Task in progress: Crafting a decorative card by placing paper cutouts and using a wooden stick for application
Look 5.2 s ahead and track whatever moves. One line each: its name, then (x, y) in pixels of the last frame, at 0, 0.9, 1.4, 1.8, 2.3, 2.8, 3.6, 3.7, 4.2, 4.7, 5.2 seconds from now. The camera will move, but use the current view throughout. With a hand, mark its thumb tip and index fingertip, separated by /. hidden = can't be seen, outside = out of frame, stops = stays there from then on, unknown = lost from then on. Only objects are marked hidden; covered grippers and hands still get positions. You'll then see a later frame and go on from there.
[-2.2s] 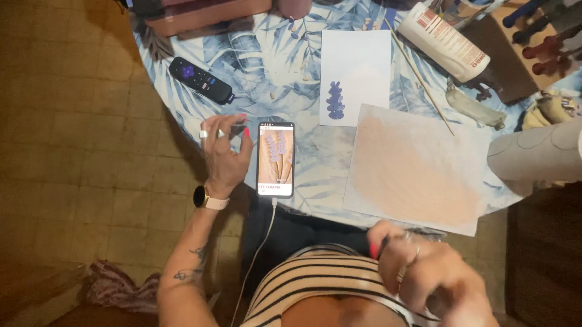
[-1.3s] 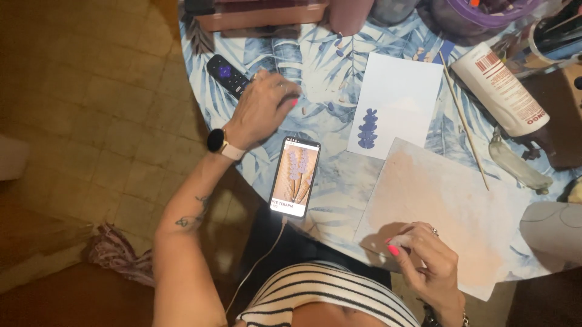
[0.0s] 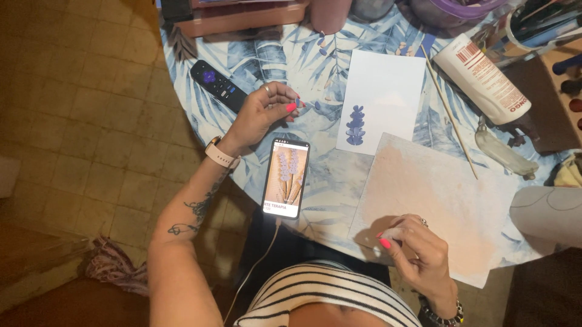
small white tissue wad: (393, 233) (394, 231) (396, 229) (398, 229) (401, 229) (403, 229) (424, 216) (435, 195) hidden hidden hidden
left hand: (294, 107)/(295, 99) (293, 105)/(301, 106) (293, 61)/(298, 62) (309, 47)/(315, 41) (313, 38)/(318, 35) (319, 73)/(325, 73) (323, 94)/(323, 97) (320, 94)/(322, 98) (343, 88)/(347, 81) (339, 80)/(347, 93) (360, 84)/(361, 91)
right hand: (384, 239)/(381, 242) (385, 236)/(383, 238) (387, 234)/(386, 236) (389, 234)/(388, 235) (392, 234)/(390, 235) (392, 232)/(391, 234) (414, 223)/(414, 221) (427, 192)/(423, 189) (439, 79)/(440, 72) (426, 82)/(430, 78) (428, 88)/(430, 77)

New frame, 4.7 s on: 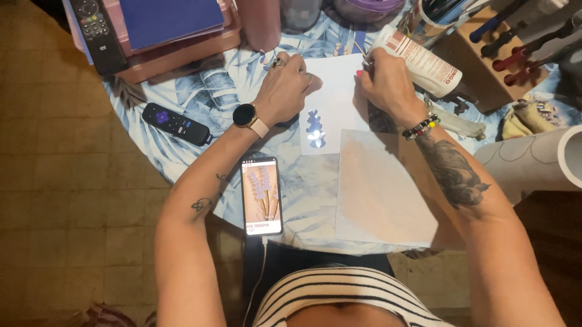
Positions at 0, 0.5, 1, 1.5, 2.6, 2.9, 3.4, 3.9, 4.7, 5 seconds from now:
left hand: (287, 88)/(298, 98) (308, 87)/(310, 93) (308, 89)/(305, 90) (325, 89)/(316, 86) (322, 89)/(315, 83) stops
right hand: (366, 71)/(369, 67) (369, 76)/(367, 66) (347, 117)/(342, 98) (346, 116)/(343, 102) (367, 78)/(365, 58) (364, 64)/(359, 52) (339, 58)/(333, 46) (357, 49)/(363, 51) (363, 64)/(356, 67) (356, 67)/(352, 64)

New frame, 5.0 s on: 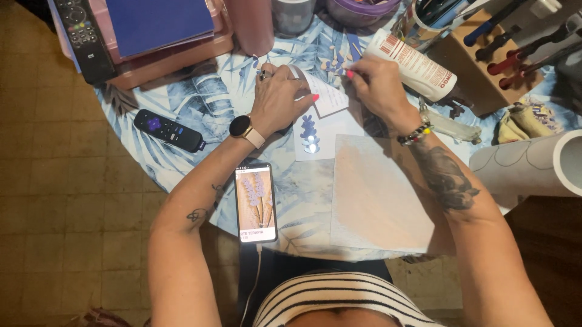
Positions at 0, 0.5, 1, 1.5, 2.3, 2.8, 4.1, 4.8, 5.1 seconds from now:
small white tissue wad: hidden hidden hidden hidden hidden hidden (355, 193) (358, 226) (359, 231)
small blue paper cutout piece: (346, 73) (353, 69) (360, 66) (368, 62) (383, 82) (369, 100) (345, 202) (353, 226) (353, 232)
left hand: (314, 97)/(308, 90) (315, 96)/(307, 87) (315, 97)/(309, 88) (314, 97)/(308, 89) (316, 87)/(308, 93) (316, 87)/(307, 92) (348, 219)/(352, 204) (352, 230)/(358, 226) (353, 234)/(358, 229)
right hand: (350, 73)/(346, 70) (336, 62)/(338, 61) (339, 55)/(345, 55) (376, 60)/(373, 63) (385, 79)/(387, 82) (381, 100)/(367, 97) (346, 200)/(357, 176) (356, 220)/(342, 225) (353, 227)/(342, 229)

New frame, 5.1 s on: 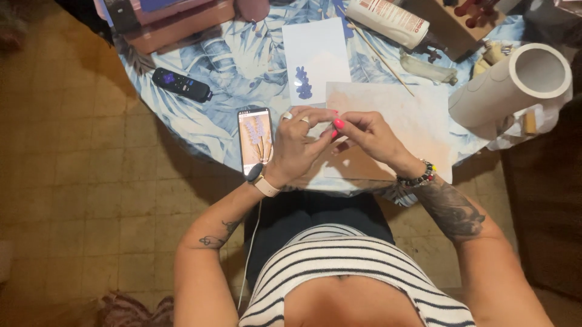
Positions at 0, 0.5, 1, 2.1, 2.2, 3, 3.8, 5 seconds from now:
small white tissue wad: (338, 126) hidden hidden hidden hidden (360, 144) hidden hidden
small blue paper cutout piece: (334, 127) hidden hidden hidden hidden (358, 144) hidden hidden
left hand: (334, 129)/(337, 120) (354, 192)/(357, 164) (353, 202)/(356, 167) (351, 205)/(360, 163) (353, 204)/(360, 163) (354, 150)/(358, 139) (353, 189)/(355, 158) (348, 198)/(353, 159)
right hand: (333, 122)/(326, 131) (377, 142)/(385, 138) (350, 123)/(356, 124) (425, 157)/(424, 153) (439, 147)/(428, 140) (363, 137)/(365, 158) (384, 156)/(391, 159) (335, 120)/(339, 120)

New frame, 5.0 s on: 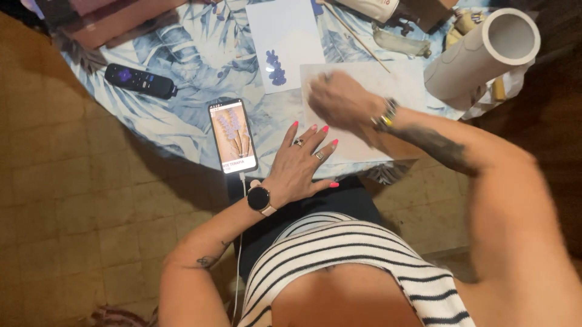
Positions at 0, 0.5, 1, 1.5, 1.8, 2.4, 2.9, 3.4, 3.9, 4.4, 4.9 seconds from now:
left hand: (335, 184)/(336, 144) (344, 148)/(341, 132) (338, 142)/(341, 128) (338, 181)/(336, 149) (335, 183)/(334, 152) (334, 188)/(333, 153) (334, 191)/(332, 153) (334, 136)/(340, 119) (335, 136)/(340, 122) (335, 165)/(336, 148) (334, 172)/(334, 149)
right hand: (313, 105)/(317, 105) (357, 129)/(358, 134) (345, 127)/(348, 141) (378, 143)/(380, 142) (310, 99)/(318, 100) (344, 133)/(347, 128) (399, 126)/(383, 120) (336, 124)/(337, 137) (338, 127)/(342, 142) (387, 135)/(393, 138) (325, 122)/(333, 122)

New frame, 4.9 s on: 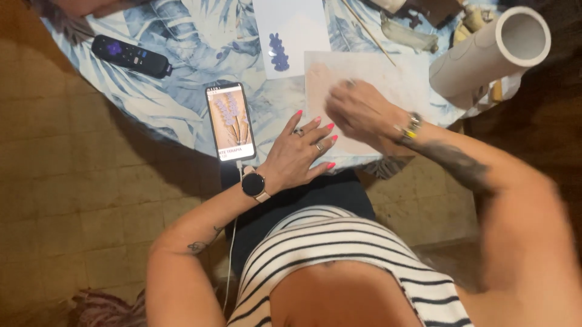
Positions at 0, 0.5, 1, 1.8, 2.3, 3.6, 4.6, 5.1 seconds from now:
left hand: (334, 164)/(334, 141) (348, 143)/(349, 125) (354, 141)/(350, 133) (343, 163)/(338, 132) (340, 167)/(340, 132) (353, 159)/(351, 135) (339, 181)/(343, 138) (338, 177)/(342, 139)
right hand: (327, 112)/(336, 112) (358, 134)/(367, 140) (357, 129)/(358, 143) (374, 132)/(383, 134) (354, 125)/(360, 126) (362, 123)/(366, 132) (357, 127)/(361, 126) (405, 130)/(409, 133)

